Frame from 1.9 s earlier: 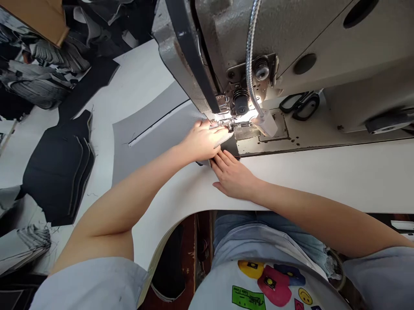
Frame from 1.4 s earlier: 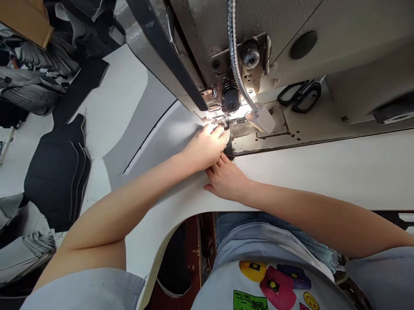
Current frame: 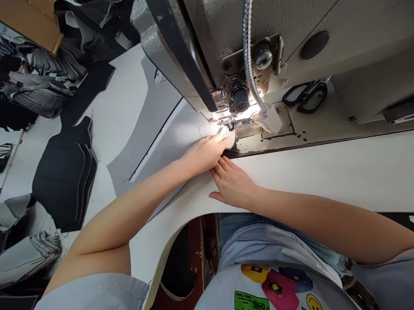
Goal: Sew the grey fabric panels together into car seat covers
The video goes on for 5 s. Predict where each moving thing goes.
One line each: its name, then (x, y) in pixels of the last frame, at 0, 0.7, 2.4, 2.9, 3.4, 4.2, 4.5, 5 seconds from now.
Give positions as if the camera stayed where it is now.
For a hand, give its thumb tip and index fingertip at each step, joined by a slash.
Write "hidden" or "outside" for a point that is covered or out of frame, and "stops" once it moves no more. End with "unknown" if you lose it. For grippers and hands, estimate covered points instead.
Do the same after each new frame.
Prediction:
large black seat cover panel: hidden hidden hidden hidden (150, 226) (121, 234) (121, 234) (133, 238)
rounded grey fabric piece with stitched edge: hidden hidden hidden hidden hidden outside (6, 266) (103, 183)
left hand: (216, 149)/(225, 144) (223, 140)/(225, 147) unknown
right hand: (207, 195)/(210, 165) (208, 183)/(210, 165) unknown

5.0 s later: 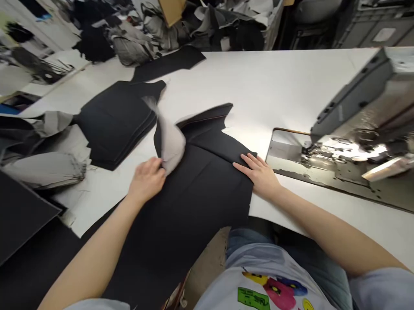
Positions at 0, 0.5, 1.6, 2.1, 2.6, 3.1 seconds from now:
large black seat cover panel: (184, 202) (236, 216) (230, 180) (230, 177) stops
rounded grey fabric piece with stitched edge: (169, 142) (254, 145) (287, 181) (289, 184) stops
left hand: (158, 173)/(159, 174) (266, 164)/(255, 159) (295, 169)/(294, 155) (302, 172)/(300, 158) (305, 170)/(306, 157) (304, 168)/(307, 158)
right hand: (246, 176)/(237, 163) (302, 199)/(281, 181) (301, 202)/(292, 201) (305, 202)/(295, 200) (305, 202)/(294, 199) (308, 201)/(297, 200)

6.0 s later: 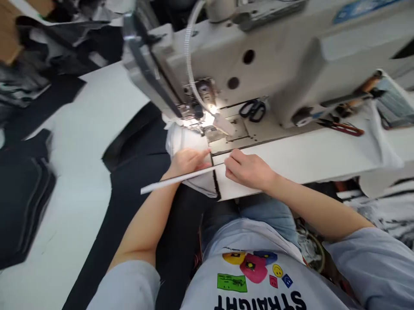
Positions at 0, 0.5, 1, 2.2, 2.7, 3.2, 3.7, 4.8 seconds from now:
large black seat cover panel: (165, 211) (165, 211) (142, 193) (139, 189) (140, 181) (140, 180) (138, 177) (140, 173)
rounded grey fabric piece with stitched edge: (193, 162) (191, 162) (191, 162) (183, 151) (182, 143) (181, 142) (180, 141) (179, 132)
narrow white strip: (184, 177) (199, 162) (206, 163) (204, 153) (204, 147) (202, 145) (201, 143) (202, 139)
left hand: (209, 164)/(208, 151) (196, 150)/(202, 147) (204, 149)/(204, 144) (198, 167)/(207, 152) (202, 157)/(204, 143) (198, 155)/(204, 149) (201, 156)/(204, 149) (197, 146)/(204, 145)
right hand: (230, 163)/(230, 165) (210, 175)/(199, 172) (208, 181)/(198, 174) (195, 189)/(200, 188) (206, 172)/(198, 170) (198, 178)/(195, 169) (206, 167)/(201, 165) (214, 149)/(213, 151)

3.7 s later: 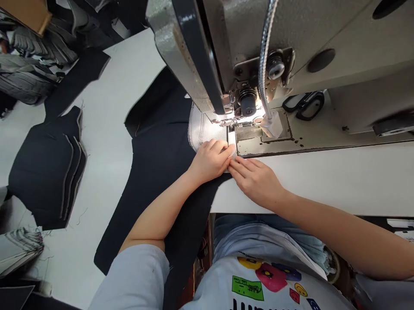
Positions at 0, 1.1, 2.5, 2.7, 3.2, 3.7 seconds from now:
large black seat cover panel: (158, 168) (160, 164) (160, 151) (158, 147) (158, 145) (162, 151)
rounded grey fabric piece with stitched edge: (207, 135) (206, 124) (198, 104) (196, 98) (193, 86) (196, 84)
left hand: (230, 156)/(233, 147) (226, 143)/(232, 141) (227, 137)/(227, 140) (228, 132)/(226, 134) (229, 132)/(227, 133) (213, 114)/(208, 110)
right hand: (236, 172)/(228, 167) (246, 150)/(243, 151) (241, 143)/(234, 136) (240, 143)/(234, 136) (242, 143)/(235, 138) (241, 151)/(236, 149)

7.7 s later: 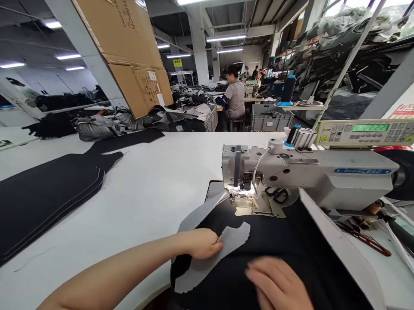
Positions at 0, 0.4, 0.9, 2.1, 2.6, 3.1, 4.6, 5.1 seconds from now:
large black seat cover panel: (272, 245) (255, 262) (249, 258) (243, 253) (243, 251) (245, 247) (255, 262) (217, 266)
rounded grey fabric piece with stitched edge: (340, 245) (304, 222) (306, 221) (306, 224) (308, 224) (308, 223) (299, 220) (289, 265)
small curved grey fabric piece: (215, 254) (168, 259) (194, 232) (202, 223) (203, 220) (206, 217) (212, 225) (222, 212)
left hand: (221, 245)/(209, 256) (180, 248)/(181, 254) (214, 225)/(220, 207) (216, 207)/(231, 204) (218, 207)/(232, 203) (220, 208)/(233, 203) (230, 206)/(233, 208) unknown
right hand: (250, 266)/(235, 261) (234, 231)/(224, 228) (239, 222)/(229, 216) (247, 218)/(240, 213) (248, 217)/(241, 211) (250, 214)/(243, 208) (250, 213)/(242, 206) unknown

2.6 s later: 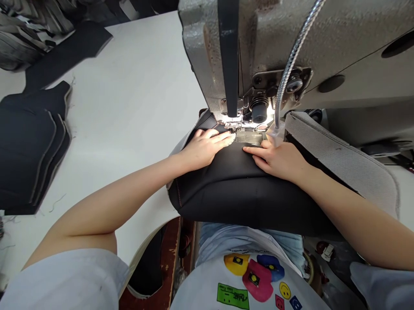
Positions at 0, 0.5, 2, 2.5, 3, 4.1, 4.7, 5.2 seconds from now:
large black seat cover panel: (246, 189) (248, 186) (258, 198) (217, 205) (172, 214) (215, 205) (214, 203) (187, 192)
rounded grey fabric piece with stitched edge: (349, 164) (349, 163) (333, 158) (301, 207) (268, 257) (314, 222) (307, 232) (252, 243)
small curved grey fabric piece: (202, 157) (204, 154) (213, 160) (222, 146) (210, 145) (216, 139) (214, 141) (216, 134)
left hand: (213, 147)/(233, 138) (215, 148)/(234, 138) (230, 144)/(234, 145) unknown

